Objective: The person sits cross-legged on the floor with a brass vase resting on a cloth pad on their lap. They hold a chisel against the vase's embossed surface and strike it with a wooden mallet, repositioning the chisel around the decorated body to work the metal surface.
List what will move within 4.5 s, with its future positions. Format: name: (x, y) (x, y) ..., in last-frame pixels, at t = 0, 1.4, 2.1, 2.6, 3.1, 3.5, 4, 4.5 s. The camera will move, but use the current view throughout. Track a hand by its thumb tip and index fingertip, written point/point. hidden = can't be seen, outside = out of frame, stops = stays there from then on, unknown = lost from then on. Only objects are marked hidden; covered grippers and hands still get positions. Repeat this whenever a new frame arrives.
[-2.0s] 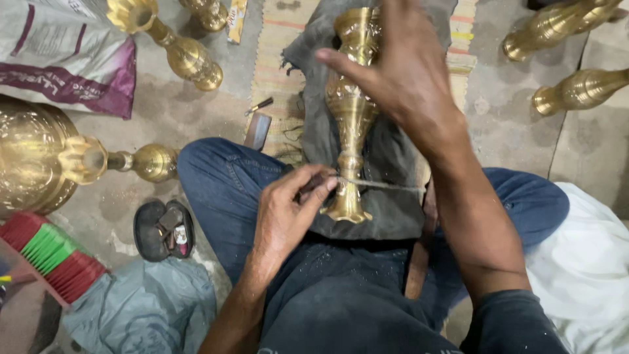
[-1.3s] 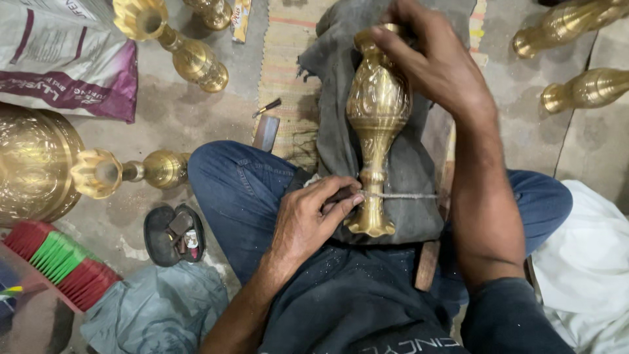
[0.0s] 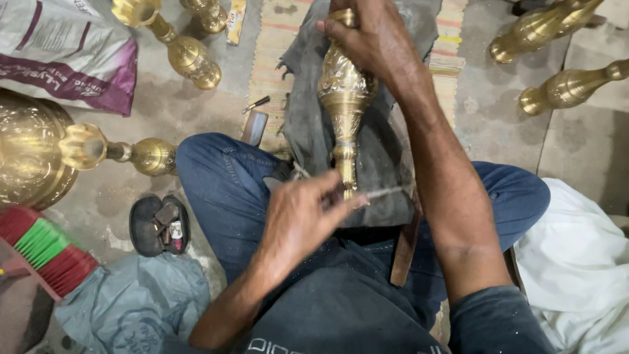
engraved brass vase: (346, 106) (311, 98) (233, 77) (169, 82) (117, 86) stops
engraved brass vase: (142, 155) (142, 155) (142, 155) (142, 155) (142, 155) (139, 156) (209, 74) (344, 67)
dark metal chisel: (329, 199) (243, 208) (93, 109) (110, 137) (121, 156) (128, 168) (151, 30) hidden
grey looped rope: (378, 193) (348, 208) stops
left hand: (360, 198)/(338, 194) (259, 174)/(251, 165) (131, 73)/(106, 93) unknown
right hand: (320, 27)/(337, 11) (388, 32)/(378, 44) (335, 107)/(339, 90) (343, 96)/(341, 88) (344, 97)/(342, 89) (343, 96)/(342, 88) (319, 135)/(321, 72) (343, 139)/(364, 55)

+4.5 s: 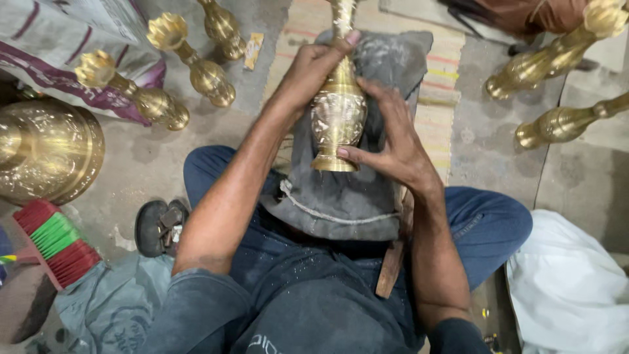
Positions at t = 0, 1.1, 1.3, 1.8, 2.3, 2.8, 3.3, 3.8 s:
dark metal chisel: hidden hidden (289, 163) (287, 150) (284, 135) (282, 119) (319, 102) (306, 100)
wooden mallet stick: (393, 256) (393, 256) (393, 256) (393, 256) (393, 256) (393, 256) (395, 230) (450, 206)
grey looped rope: (337, 220) (360, 171) (348, 169) (334, 174) (340, 171) (349, 170) stops
left hand: (366, 26)/(357, 69) (331, 154)/(324, 146) (320, 156)/(315, 152) (265, 171)/(264, 154) (288, 169)/(282, 152) (298, 134)/(294, 113) (331, 118)/(328, 84) (322, 112)/(312, 91)
right hand: (337, 155)/(359, 82) (335, 152)/(350, 88) (331, 155)/(349, 93) (329, 158)/(348, 104) (323, 119)/(352, 74) (404, 238)/(433, 208) (394, 244)/(422, 215) (400, 212)/(416, 201)

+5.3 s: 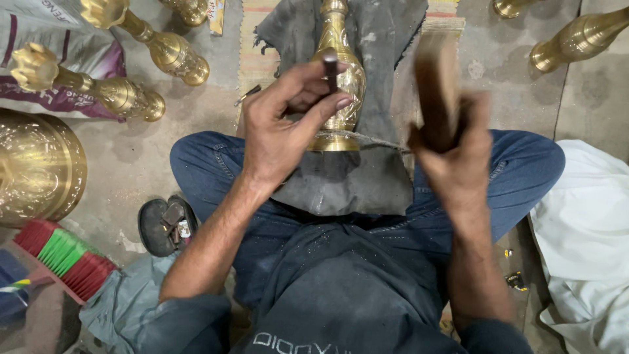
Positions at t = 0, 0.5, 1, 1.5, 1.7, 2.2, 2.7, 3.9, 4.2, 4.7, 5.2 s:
dark metal chisel: (331, 73) (348, 80) (335, 68) (375, 81) (380, 84) (396, 105) (393, 114) (392, 101) (394, 114) (391, 124) (384, 119)
wooden mallet stick: (438, 96) (429, 52) (474, 45) (446, 83) (480, 85) (489, 131) (477, 130) (517, 130) (500, 126) (445, 140) (438, 120)
left hand: (341, 101)/(331, 67) (345, 102)/(336, 69) (346, 94)/(342, 60) (361, 103)/(369, 69) (364, 112)/(377, 75) (374, 122)/(395, 92) (369, 128)/(391, 100) (370, 124)/(392, 94) (368, 128)/(390, 99) (367, 135)/(389, 110) (365, 125)/(384, 102)
right hand: (408, 132)/(443, 102) (450, 72)/(460, 34) (457, 76)/(484, 53) (444, 104)/(467, 72) (459, 102)/(480, 87) (459, 113)/(473, 118) (463, 113)/(471, 120) (467, 115)/(488, 116) (467, 113)/(483, 119) (451, 118)/(466, 127) (438, 107)/(458, 110)

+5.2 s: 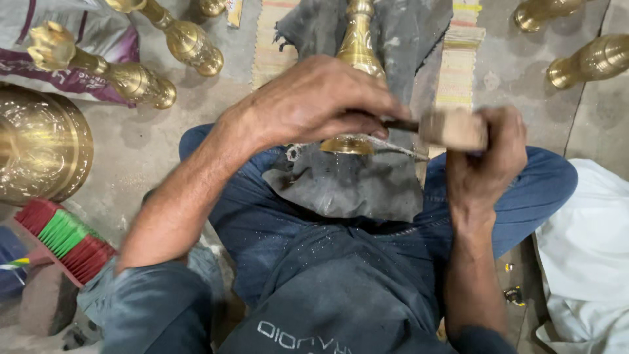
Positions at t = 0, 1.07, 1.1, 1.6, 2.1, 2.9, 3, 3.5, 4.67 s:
dark metal chisel: (401, 125) (325, 95) (323, 94) (322, 92) (321, 108) hidden hidden hidden hidden
wooden mallet stick: (456, 131) (397, 26) (403, 22) hidden hidden (322, 103) (332, 98) (322, 106) (350, 92)
left hand: (381, 130)/(403, 108) (347, 104)/(327, 85) (346, 104)/(326, 85) (341, 102)/(323, 89) (338, 112)/(320, 117) (337, 121)/(322, 119) (338, 118)/(325, 120) (339, 123)/(321, 125) (336, 124)/(321, 121)
right hand: (454, 117)/(474, 121) (377, 77)/(404, 11) (384, 70)/(408, 5) unknown

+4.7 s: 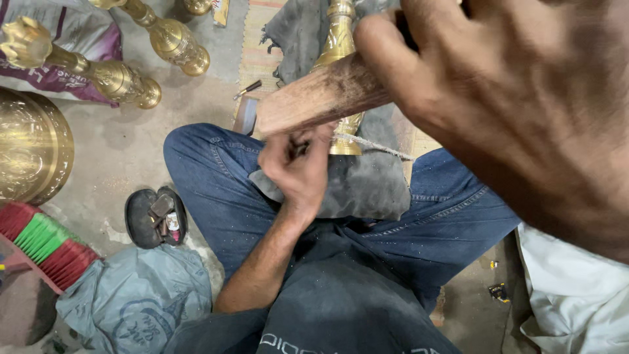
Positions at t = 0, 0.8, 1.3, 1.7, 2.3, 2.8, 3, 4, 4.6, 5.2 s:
dark metal chisel: hidden (320, 95) (320, 100) (282, 3) (369, 64) (387, 65) (391, 72) stops
wooden mallet stick: (334, 90) (347, 43) (352, 52) (363, 39) (433, 51) (469, 63) (473, 65) (448, 79) (522, 72) (454, 75)
left hand: (323, 124)/(308, 121) (333, 108)/(319, 90) (331, 111)/(320, 96) (290, 16)/outside (357, 93)/(356, 59) (371, 96)/(383, 63) (376, 102)/(388, 64) (374, 106)/(385, 73) stops
right hand: (438, 57)/(431, 40) (416, 34)/(422, 5) (428, 39)/(424, 19) (354, 87)/(358, 44) (402, 78)/(429, 59) (452, 97)/(484, 69) (462, 94)/(492, 77) (462, 101)/(486, 91) (466, 101)/(505, 76) (467, 108)/(490, 101)

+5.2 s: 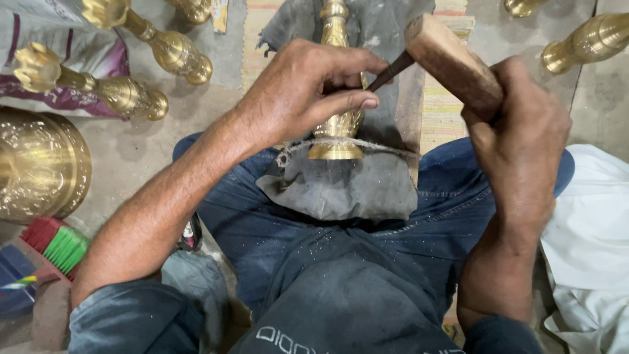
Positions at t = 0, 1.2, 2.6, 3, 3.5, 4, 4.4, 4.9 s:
dark metal chisel: (389, 73) (385, 72) (384, 67) (382, 72) (382, 65) stops
wooden mallet stick: (457, 67) (522, 54) (519, 58) (451, 63) (510, 57) (526, 51) (502, 54) (520, 40)
right hand: (473, 100)/(496, 92) (464, 95)/(493, 82) (473, 81)/(503, 68) (465, 89)/(490, 71) (481, 90)/(501, 71) (470, 88)/(497, 83) (475, 80)/(496, 76) (473, 71)/(488, 71)

